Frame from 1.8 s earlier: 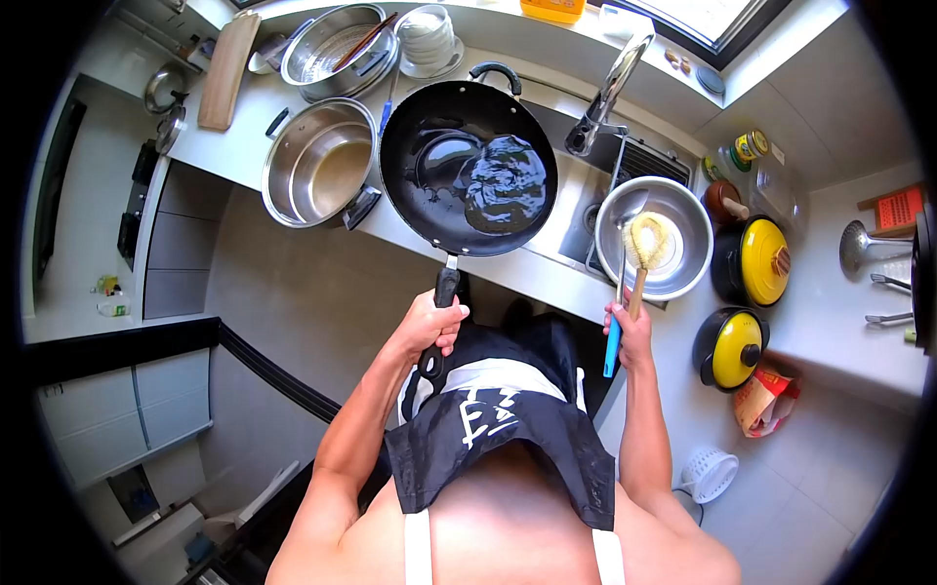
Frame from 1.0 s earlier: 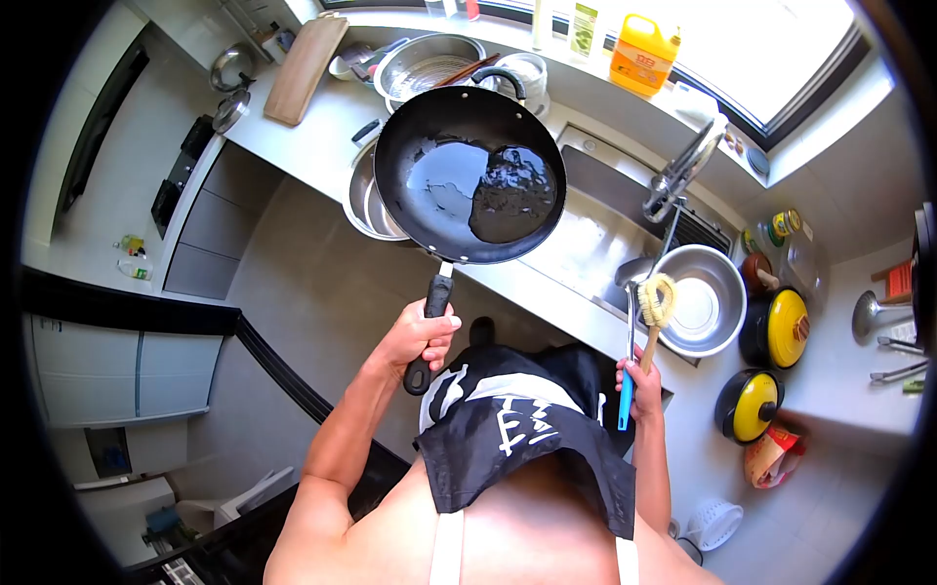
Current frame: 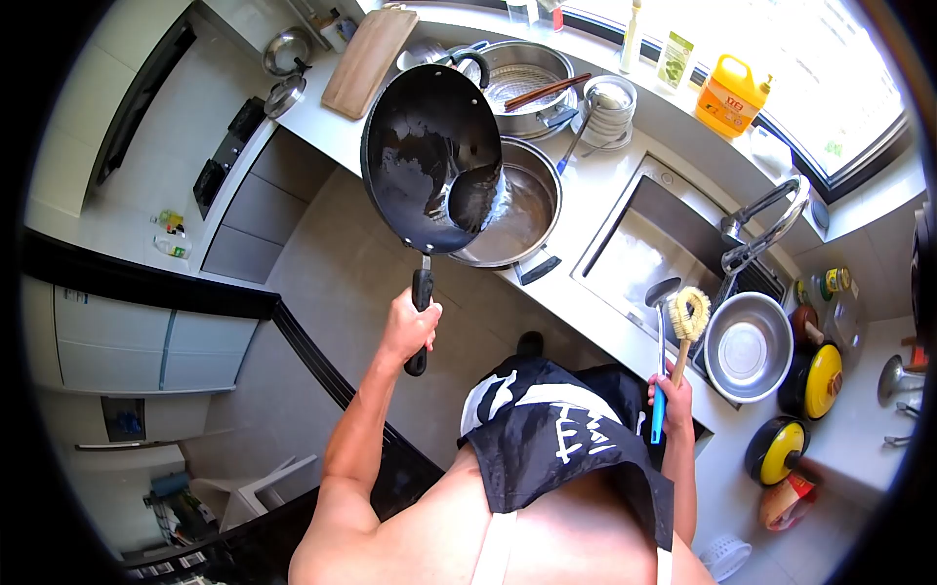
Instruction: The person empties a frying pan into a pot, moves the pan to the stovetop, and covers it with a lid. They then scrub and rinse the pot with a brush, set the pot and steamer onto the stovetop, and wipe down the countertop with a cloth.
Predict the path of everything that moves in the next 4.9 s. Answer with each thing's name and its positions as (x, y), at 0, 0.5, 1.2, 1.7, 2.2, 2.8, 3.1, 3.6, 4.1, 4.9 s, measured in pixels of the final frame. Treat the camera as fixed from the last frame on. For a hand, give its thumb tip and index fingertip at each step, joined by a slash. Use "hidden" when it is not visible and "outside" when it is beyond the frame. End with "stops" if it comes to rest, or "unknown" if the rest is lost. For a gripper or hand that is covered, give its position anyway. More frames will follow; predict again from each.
black wok frying pan: (432, 158) (428, 139) (431, 106) (428, 125) (429, 128) (444, 132) (452, 136) (461, 143) (465, 147) (463, 151)
wooden-handled dish brush: (687, 328) (686, 317) (675, 313) (672, 317) (672, 307) (675, 304) (678, 307) (679, 308) (684, 306) (693, 303)
steel ladle with light blue handle: (660, 348) (660, 338) (651, 338) (650, 340) (649, 331) (651, 329) (651, 332) (651, 331) (651, 327) (651, 320)
left hand: (441, 301)/(431, 305) (431, 292)/(423, 295) (451, 260)/(441, 274) (443, 269)/(434, 284) (440, 272)/(431, 284) (441, 272)/(429, 283) (445, 273)/(432, 283) (446, 277)/(431, 284) (449, 281)/(434, 287) (442, 283)/(428, 292)
right hand: (660, 374)/(664, 355) (662, 362)/(665, 346) (654, 361)/(657, 343) (650, 365)/(652, 348) (652, 357)/(653, 339) stops

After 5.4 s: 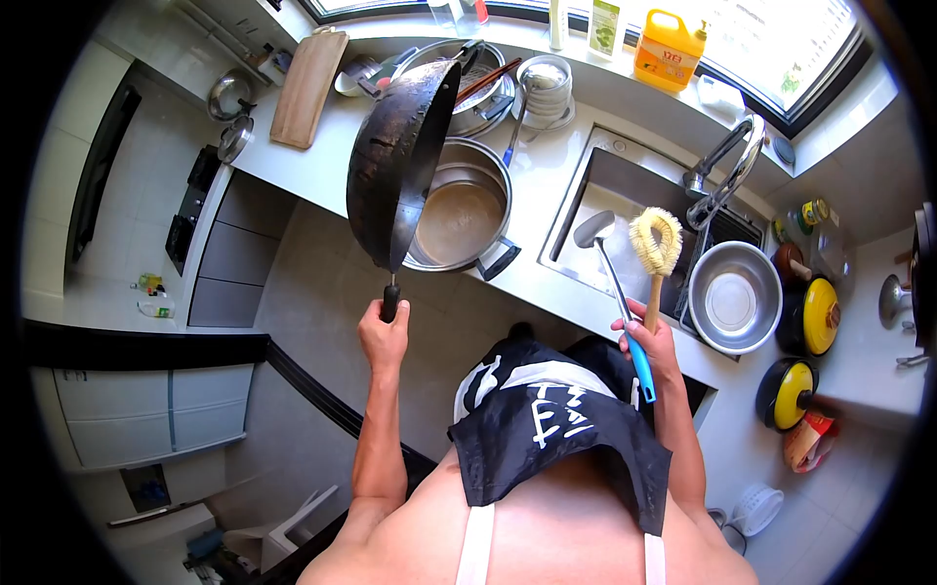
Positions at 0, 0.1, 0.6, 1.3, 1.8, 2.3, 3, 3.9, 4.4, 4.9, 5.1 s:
black wok frying pan: (400, 164) (400, 166) (393, 168) (397, 178) (407, 180) (411, 178) (411, 179) (413, 183) (413, 183) (417, 184) (424, 187)
wooden-handled dish brush: (656, 260) (649, 255) (571, 138) (535, 114) (523, 121) (530, 123) (547, 129) (540, 130) (523, 136) (541, 133) (556, 145)
steel ladle with light blue handle: (616, 290) (613, 286) (549, 168) (526, 139) (515, 134) (518, 134) (532, 133) (529, 138) (514, 132) stops
left hand: (403, 297)/(393, 304) (402, 299)/(392, 307) (391, 294)/(382, 302) (411, 294)/(402, 308) (421, 289)/(414, 303) (424, 285)/(419, 296) (425, 287)/(418, 298) (426, 289)/(418, 300) (426, 291)/(418, 303) (424, 294)/(416, 302) (418, 298)/(408, 303)
right hand: (628, 321)/(627, 298) (624, 316)/(623, 292) (560, 195)/(564, 170) (527, 151)/(531, 137) (517, 155)/(526, 141) (518, 156)/(528, 144) (530, 159)/(537, 147) (533, 163)/(537, 148) (528, 169)/(528, 152) (536, 165)/(539, 151) (547, 175)/(549, 161)

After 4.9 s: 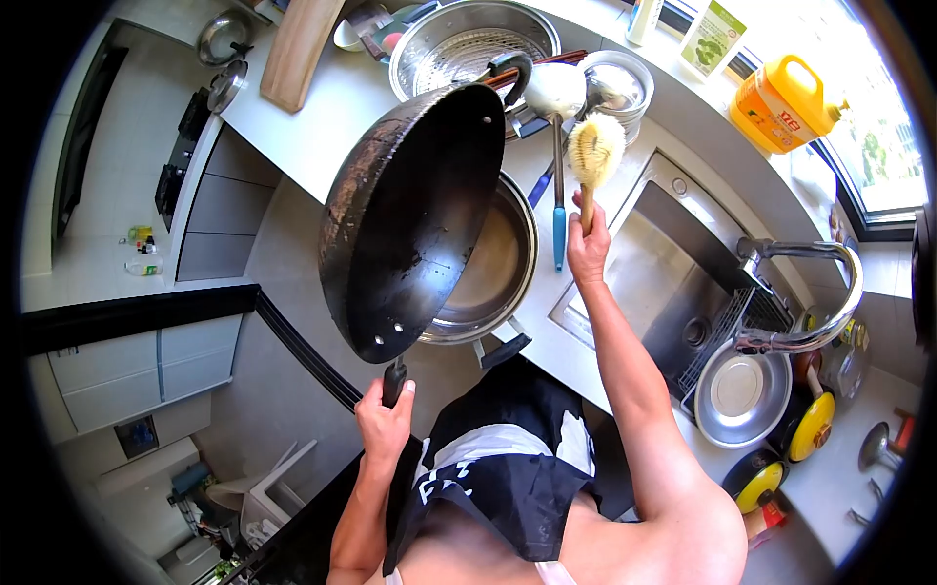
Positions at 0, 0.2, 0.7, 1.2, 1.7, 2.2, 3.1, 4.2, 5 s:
black wok frying pan: (411, 222) (419, 231) (431, 230) (362, 205) (354, 215) (413, 204) (170, 236) (142, 192) (149, 185)
wooden-handled dish brush: (593, 168) (610, 199) (690, 275) (648, 291) (660, 293) (669, 263) (221, 213) (178, 170) (192, 170)
left hand: (407, 381)/(397, 384) (399, 386)/(389, 387) (386, 396)/(373, 393) (379, 397)/(367, 394) (370, 400)/(360, 397) (378, 366)/(370, 360) (205, 309)/(207, 315) (151, 200)/(150, 204) (159, 196)/(161, 201)
right hand: (576, 211)/(584, 192) (588, 239)/(595, 221) (655, 332)/(667, 316) (636, 326)/(636, 328) (649, 336)/(655, 330) (649, 328)/(657, 315) (230, 254)/(238, 249) (174, 189)/(178, 188) (185, 190)/(191, 188)

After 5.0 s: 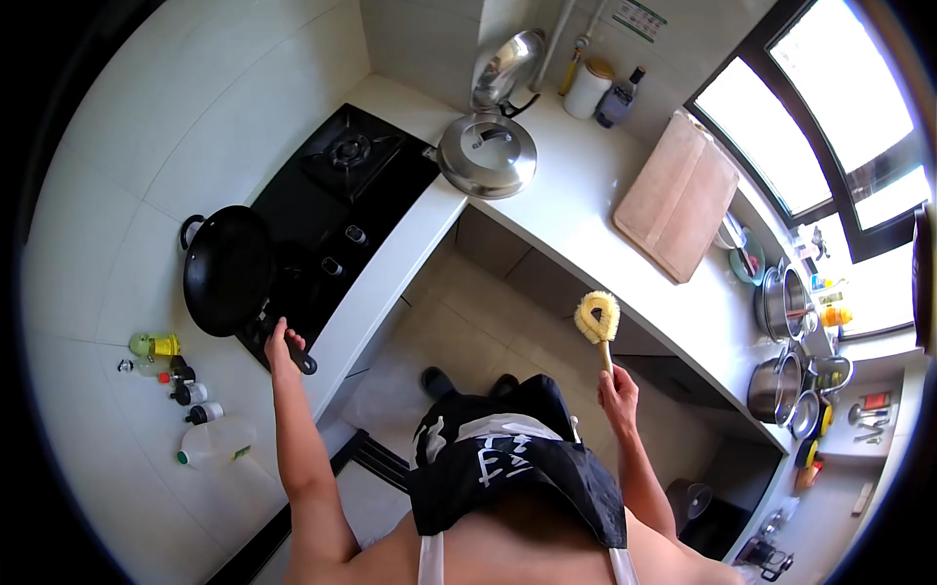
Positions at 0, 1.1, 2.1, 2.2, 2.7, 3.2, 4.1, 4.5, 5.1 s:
wooden-handled dish brush: (600, 331) (572, 161) (521, 235) (506, 236) (435, 259) (499, 292) (607, 348) (745, 451) (783, 456)
steel and glass wok lid: (508, 70) (503, 74) (363, 193) (280, 166) (210, 258) (224, 266) (268, 265) stops
left hand: (281, 312)/(284, 324) (538, 104)/(536, 100) (399, 220)/(395, 209) (352, 239)/(345, 232) (206, 252)/(208, 255) (209, 255)/(209, 256) (462, 335)/(463, 337) (695, 415)/(690, 415) (780, 356)/(774, 349)
right hand: (604, 368)/(602, 363) (576, 174)/(567, 179) (538, 261)/(528, 261) (522, 263)/(512, 263) (443, 293)/(440, 285) unknown

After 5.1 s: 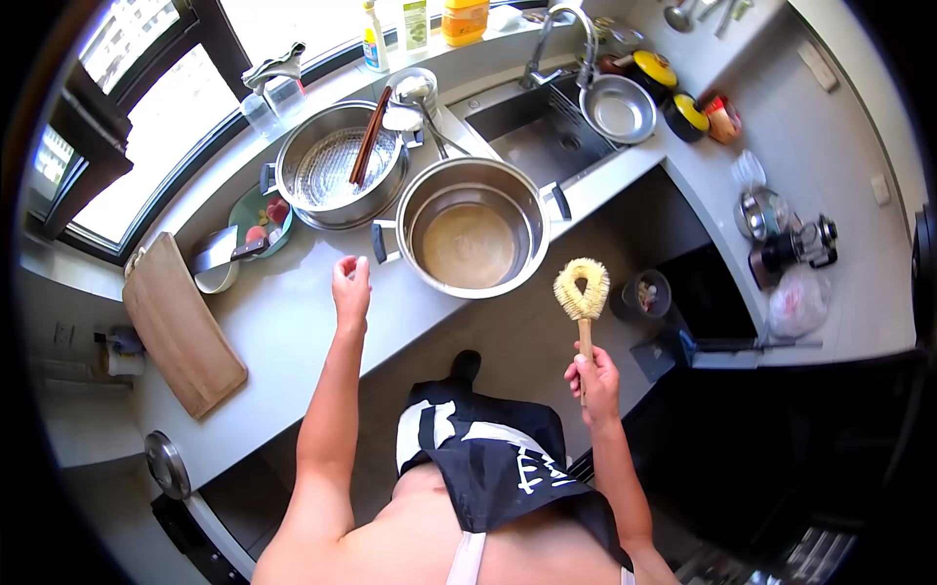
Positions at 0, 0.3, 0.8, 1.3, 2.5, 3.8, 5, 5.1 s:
wooden-handled dish brush: (583, 310) (611, 201) (545, 154) (631, 119) (636, 93) (633, 111) (565, 119) (556, 124)
steel pot with two black handles: (471, 227) (470, 230) (476, 229) (554, 201) (585, 165) (544, 130) (532, 149) (533, 148)
left hand: (367, 257)/(360, 256) (377, 225)/(370, 225) (384, 239)/(385, 249) (473, 178)/(474, 188) (551, 148)/(552, 150) (569, 153)/(563, 148) (576, 170)/(591, 176) (572, 166)/(585, 173)
right hand: (579, 354)/(577, 342) (596, 236)/(599, 239) (555, 181)/(545, 181) (637, 149)/(629, 145) (635, 106)/(630, 111) (647, 121)/(638, 125) (593, 115)/(581, 112) (578, 119)/(568, 117)

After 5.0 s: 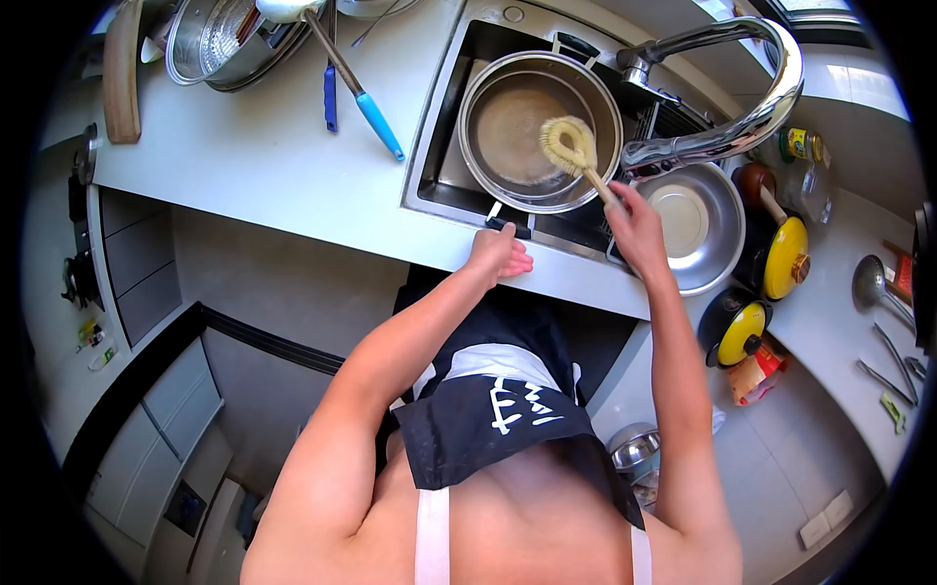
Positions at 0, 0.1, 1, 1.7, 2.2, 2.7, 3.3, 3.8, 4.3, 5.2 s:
wooden-handled dish brush: (581, 159) (570, 147) (570, 119) (485, 117) (551, 120) (575, 114) (596, 106) (532, 101) (596, 123) (602, 140)
left hand: (512, 220)/(522, 246) (511, 212)/(519, 235) (502, 215)/(492, 202) stops
right hand: (618, 202)/(616, 178) (602, 179)/(599, 159) (575, 127)/(567, 122) (506, 141)/(492, 142) (564, 145)/(568, 147) (581, 118)/(570, 116) (622, 133)/(624, 126) (552, 122)/(557, 120) (634, 161)/(628, 139) (626, 175)/(625, 165)

